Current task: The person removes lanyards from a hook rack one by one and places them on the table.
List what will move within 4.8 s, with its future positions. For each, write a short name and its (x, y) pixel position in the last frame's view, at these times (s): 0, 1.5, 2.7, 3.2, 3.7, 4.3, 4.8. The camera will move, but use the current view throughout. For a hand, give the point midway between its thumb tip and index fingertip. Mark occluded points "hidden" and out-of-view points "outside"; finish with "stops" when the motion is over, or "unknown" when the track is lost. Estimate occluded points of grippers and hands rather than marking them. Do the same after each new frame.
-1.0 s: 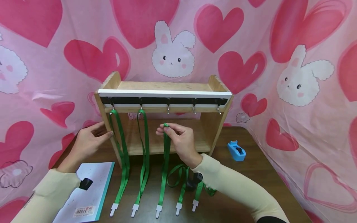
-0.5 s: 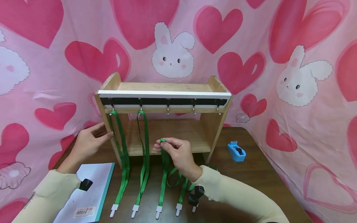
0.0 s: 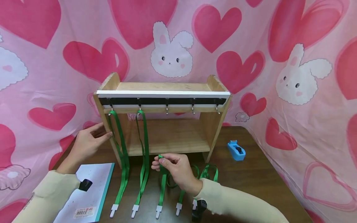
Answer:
green lanyard with white clip: (163, 185) (159, 195) stops
right hand: (155, 161) (154, 177) (159, 176) (160, 171) (162, 158) (167, 133) (159, 122)

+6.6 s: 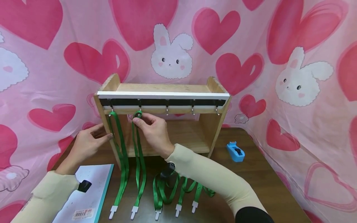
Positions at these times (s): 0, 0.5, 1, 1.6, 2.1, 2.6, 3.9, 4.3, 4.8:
green lanyard with white clip: (140, 164) (142, 163) (142, 164) (142, 164) (141, 166) (145, 175) (138, 193) stops
right hand: (131, 118) (130, 116) (131, 116) (132, 118) (129, 126) (129, 144) (129, 190) (131, 186) (134, 182)

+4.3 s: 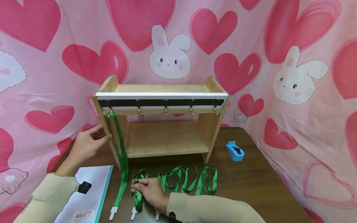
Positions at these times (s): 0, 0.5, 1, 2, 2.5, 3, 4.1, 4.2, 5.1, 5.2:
right hand: (131, 186) (134, 183) (137, 178) (136, 135) (121, 123) (109, 121) (102, 118) (103, 118) (100, 129) (100, 133)

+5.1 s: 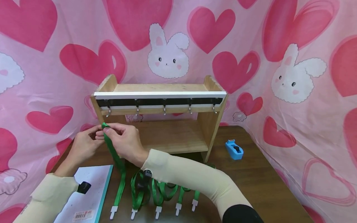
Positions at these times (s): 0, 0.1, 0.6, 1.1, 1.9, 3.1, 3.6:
green lanyard with white clip: (121, 166) (123, 168) (113, 181) (109, 194) (119, 190) stops
right hand: (99, 129) (99, 133) (92, 166) (94, 185) (113, 174) (126, 171) (159, 158)

